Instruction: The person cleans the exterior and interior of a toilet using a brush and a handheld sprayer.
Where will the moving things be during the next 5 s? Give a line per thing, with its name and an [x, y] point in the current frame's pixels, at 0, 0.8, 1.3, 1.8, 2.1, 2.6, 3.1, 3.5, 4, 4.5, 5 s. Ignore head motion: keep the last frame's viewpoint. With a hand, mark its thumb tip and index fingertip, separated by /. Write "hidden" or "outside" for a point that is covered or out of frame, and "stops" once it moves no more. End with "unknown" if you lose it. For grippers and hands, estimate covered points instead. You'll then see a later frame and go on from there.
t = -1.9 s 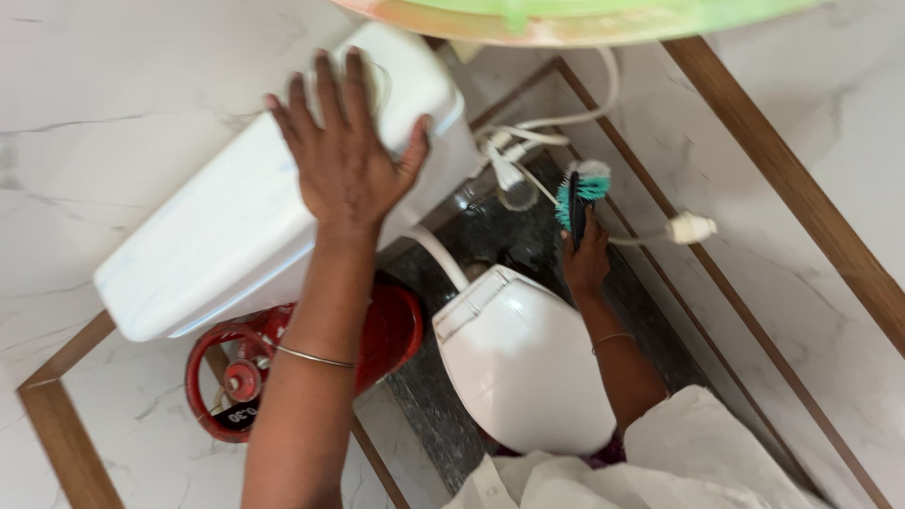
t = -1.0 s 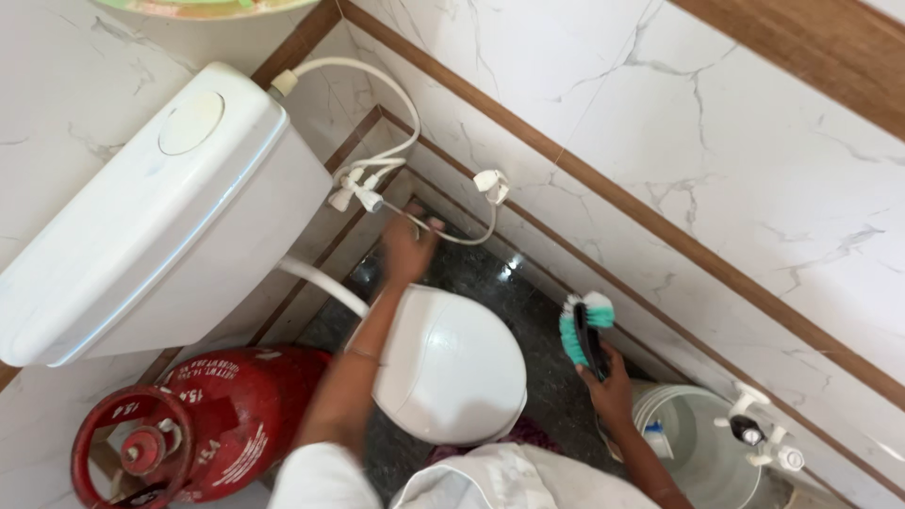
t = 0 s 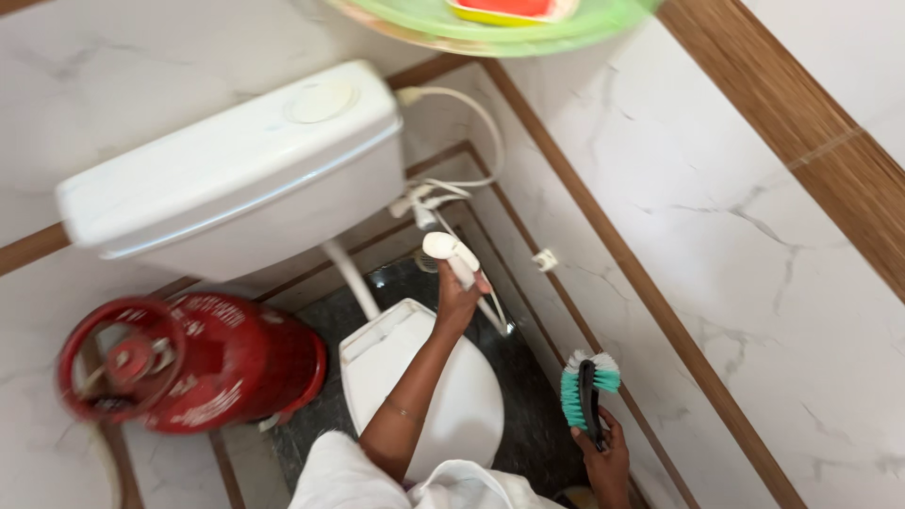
teal scrub brush with black handle: [588, 392] [441, 332] [287, 52] [122, 107] outside outside outside outside [328, 15] [331, 50] [312, 58]
white handheld sprayer with hose: [454, 259] [79, 380] outside outside outside outside outside outside outside outside [52, 28]
left hand: [478, 270]/[459, 245] [70, 419]/[181, 385] outside/[71, 387] outside/[90, 255] outside/[80, 166] outside/[74, 53] outside/[109, 41] outside/[120, 55] outside/[135, 76] outside/[183, 80] [48, 39]/[136, 111]
right hand: [573, 427]/[597, 410] [433, 390]/[467, 348] [295, 106]/[312, 71] [181, 147]/[162, 111] [286, 26]/outside [243, 16]/outside [278, 21]/outside [296, 35]/outside [314, 71]/[334, 34] [303, 94]/[316, 90] [286, 119]/[313, 82]

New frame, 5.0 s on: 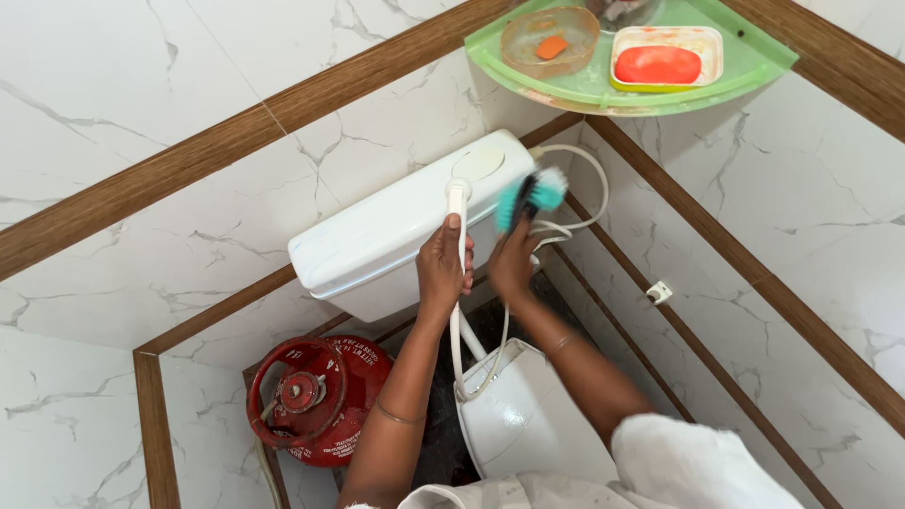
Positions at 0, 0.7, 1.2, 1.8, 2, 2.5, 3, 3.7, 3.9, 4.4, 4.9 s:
teal scrub brush with black handle: [527, 197] [429, 167] [351, 205] [350, 205] [331, 215] [288, 229] [375, 246] [427, 232] [445, 230] [319, 295] [500, 209]
white handheld sprayer with hose: [457, 209] [374, 225] [331, 254] [277, 276] [264, 280] [261, 282] [272, 288] [289, 294] [299, 297] [366, 282] [364, 276]
left hand: [451, 215]/[470, 250] [363, 237]/[398, 266] [316, 272]/[355, 290] [268, 293]/[312, 308] [254, 299]/[300, 312] [253, 300]/[299, 313] [265, 303]/[310, 316] [281, 311]/[322, 326] [291, 316]/[331, 329] [360, 296]/[388, 316] [360, 290]/[389, 311]
right hand: [501, 237]/[524, 212] [442, 209]/[443, 178] [371, 236]/[379, 220] [352, 239]/[362, 217] [342, 248]/[354, 222] [299, 269]/[308, 247] [402, 271]/[380, 253] [453, 246]/[440, 234] [468, 255]/[453, 238] [377, 296]/[343, 295] [515, 234]/[506, 208]

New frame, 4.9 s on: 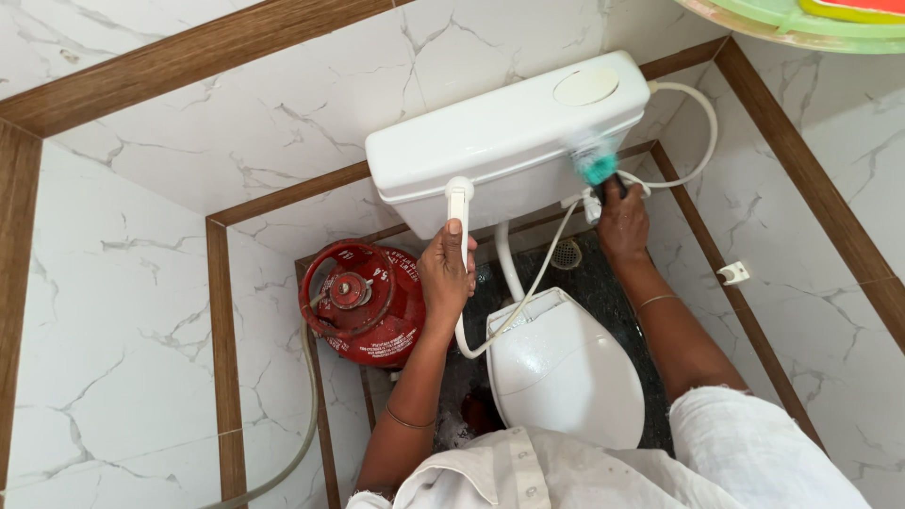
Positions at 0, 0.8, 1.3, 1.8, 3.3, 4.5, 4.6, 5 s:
teal scrub brush with black handle: [598, 165] [554, 195] [490, 248] [634, 160] [553, 298] [448, 225] [435, 215] [458, 245]
white handheld sprayer with hose: [457, 209] [485, 224] [509, 222] [541, 222] [370, 255] [412, 258] [410, 252] [419, 244]
left hand: [453, 223]/[473, 253] [479, 235]/[488, 263] [501, 236]/[506, 261] [533, 235]/[532, 264] [350, 265]/[390, 272] [404, 265]/[431, 280] [403, 262]/[430, 278] [414, 253]/[435, 274]
right hand: [606, 196]/[606, 166] [513, 213]/[558, 221] [470, 253]/[480, 274] [581, 183]/[617, 175] [568, 300]/[556, 311] [495, 237]/[457, 229] [483, 228]/[445, 221] [493, 247]/[472, 241]

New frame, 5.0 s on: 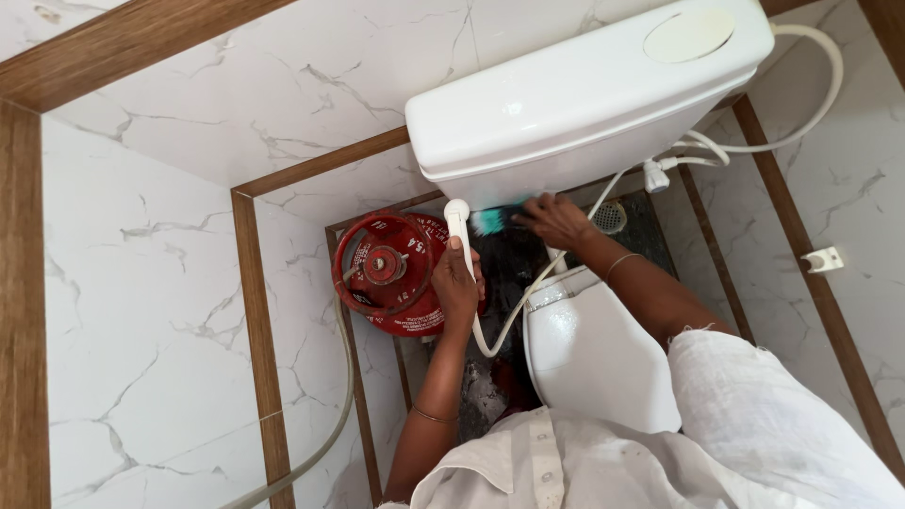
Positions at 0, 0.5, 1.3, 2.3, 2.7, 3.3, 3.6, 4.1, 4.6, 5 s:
teal scrub brush with black handle: [499, 219] [600, 210] [591, 202] [495, 235] [475, 239] [639, 270] [694, 352] [769, 406] stops
white handheld sprayer with hose: [458, 229] [496, 225] [598, 223] [489, 251] [481, 261] [602, 287] [749, 246] outside outside outside
left hand: [453, 241]/[476, 263] [487, 237]/[506, 261] [591, 236]/[589, 265] [482, 262]/[495, 282] [476, 273]/[488, 292] [598, 307]/[594, 327] [749, 284]/[728, 302] outside/[884, 282] outside outside
right hand: [541, 224]/[516, 215] [609, 236]/[609, 220] [603, 195]/[590, 195] [511, 241]/[511, 237] [491, 237]/[484, 236] [642, 282]/[634, 278] [704, 364]/[688, 358] [782, 425]/[759, 412] stops

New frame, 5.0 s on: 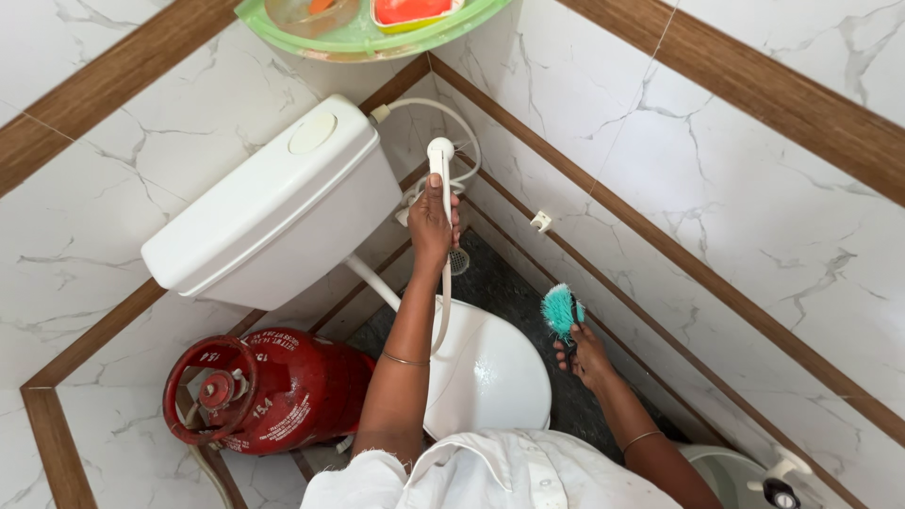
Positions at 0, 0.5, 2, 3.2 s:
teal scrub brush with black handle: [563, 312] [556, 318] [554, 318] [546, 402]
white handheld sprayer with hose: [440, 168] [431, 189] [429, 284] [419, 444]
left hand: [432, 177]/[454, 206] [427, 194]/[444, 225] [425, 289]/[435, 317] [422, 461]/[439, 467]
right hand: [574, 326]/[567, 324] [564, 330]/[559, 329] [553, 334]/[555, 330] [557, 417]/[555, 408]

